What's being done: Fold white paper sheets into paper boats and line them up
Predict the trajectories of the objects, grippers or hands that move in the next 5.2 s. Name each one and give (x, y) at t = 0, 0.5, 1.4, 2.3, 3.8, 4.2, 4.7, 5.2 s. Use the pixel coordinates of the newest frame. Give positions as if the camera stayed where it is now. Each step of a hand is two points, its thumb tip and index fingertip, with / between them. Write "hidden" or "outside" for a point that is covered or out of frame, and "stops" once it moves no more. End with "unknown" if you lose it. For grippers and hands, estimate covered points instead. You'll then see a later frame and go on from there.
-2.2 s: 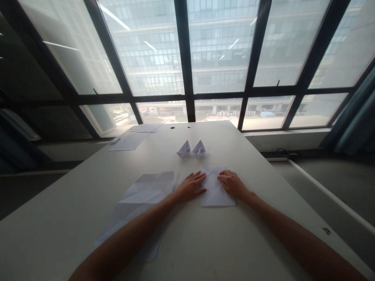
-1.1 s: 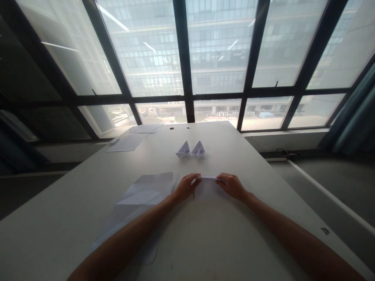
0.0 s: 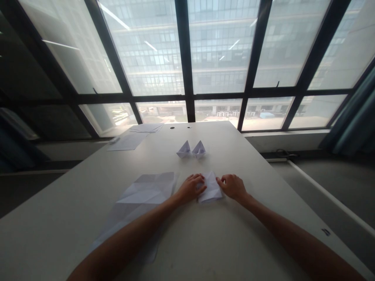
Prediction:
left hand: (206, 188)/(206, 183) (210, 201)/(212, 179) (209, 202)/(212, 179) (209, 203)/(212, 178) (209, 203)/(211, 179) (209, 203)/(210, 179) (205, 188)/(204, 174) (203, 185)/(203, 173)
right hand: (217, 178)/(221, 183) (208, 193)/(208, 176) (212, 189)/(212, 173) (212, 202)/(207, 178) (211, 195)/(208, 178) (214, 206)/(209, 178) unknown

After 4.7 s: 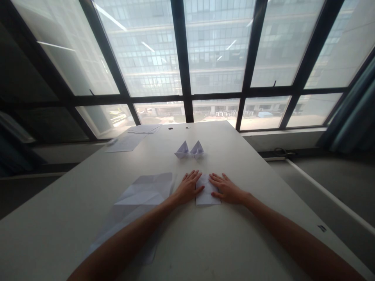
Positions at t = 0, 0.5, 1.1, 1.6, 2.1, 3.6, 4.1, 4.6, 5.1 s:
left hand: (204, 188)/(203, 174) (201, 185)/(202, 173) (200, 185)/(199, 171) (202, 180)/(200, 165) (204, 184)/(205, 171) (205, 192)/(209, 180) (205, 192)/(207, 177) (206, 192)/(209, 179) (206, 193)/(209, 179)

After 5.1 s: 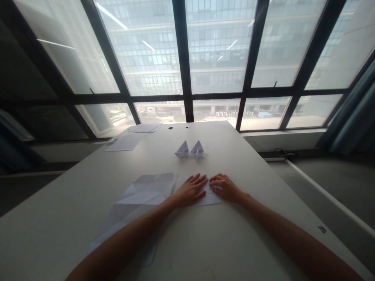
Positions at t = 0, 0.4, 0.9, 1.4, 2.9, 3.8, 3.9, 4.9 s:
right hand: (213, 189)/(209, 187) (213, 189)/(210, 188) (213, 189)/(209, 187) (212, 189)/(209, 187) (219, 184)/(216, 186) (220, 182)/(216, 185) (220, 182)/(216, 185) (215, 184)/(209, 182)

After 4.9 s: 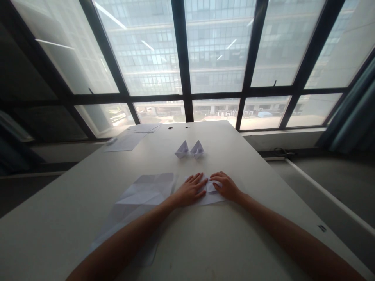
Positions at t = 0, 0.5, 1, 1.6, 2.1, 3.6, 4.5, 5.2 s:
white paper sheet being folded into a boat: (209, 190) (206, 187) (208, 187) (209, 187) (212, 192) (210, 183) stops
left hand: (206, 193)/(208, 179) (197, 180)/(195, 171) (204, 187)/(208, 182) (206, 199)/(212, 184) (207, 204)/(215, 186) (203, 185)/(206, 185) (199, 184)/(203, 184) (198, 183)/(203, 175)
right hand: (215, 184)/(209, 182) (212, 186)/(210, 184) (213, 186)/(209, 182) (213, 185)/(210, 183) (213, 183)/(209, 176) (213, 188)/(212, 184) (218, 180)/(217, 177) (216, 183)/(217, 175)

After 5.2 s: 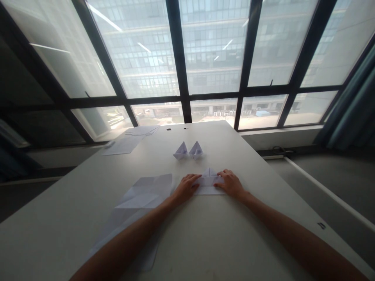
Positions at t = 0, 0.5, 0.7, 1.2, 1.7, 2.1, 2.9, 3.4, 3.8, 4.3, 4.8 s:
white paper sheet being folded into a boat: (209, 183) (209, 181) (209, 180) (208, 180) (208, 177) (208, 178) (208, 178) (208, 179) (208, 179) (210, 181) (206, 171)
left hand: (198, 185)/(203, 176) (197, 184)/(201, 171) (197, 183)/(198, 168) (199, 181)/(200, 180) (197, 178)/(198, 180) (197, 180)/(199, 181) (198, 183)/(205, 176) (206, 193)/(210, 181) (205, 193)/(211, 183) (206, 195)/(213, 186) (196, 178)/(193, 165)
right hand: (215, 184)/(217, 176) (215, 184)/(215, 169) (215, 183)/(215, 170) (218, 177)/(216, 173) (220, 177)/(217, 178) (220, 179)/(216, 179) (220, 177)/(218, 176) (214, 184)/(210, 185) (218, 179)/(216, 177) (219, 183)/(221, 178) (217, 175)/(218, 174)

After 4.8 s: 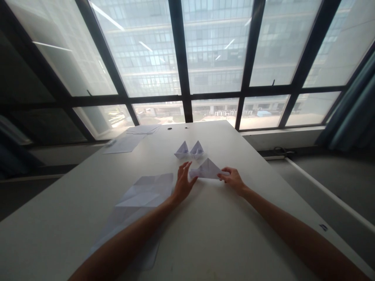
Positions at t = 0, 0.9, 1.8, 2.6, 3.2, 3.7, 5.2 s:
left hand: (197, 177)/(194, 164) (194, 173)/(191, 175) (193, 172)/(191, 168) (197, 174)/(196, 174) (200, 179)/(198, 180) (198, 176)/(197, 177) (197, 174)/(195, 174)
right hand: (218, 175)/(219, 174) (219, 173)/(221, 172) (220, 173)/(221, 172) (220, 173)/(221, 172) (219, 174)/(221, 174) (226, 167)/(224, 165) (225, 167)/(224, 171)

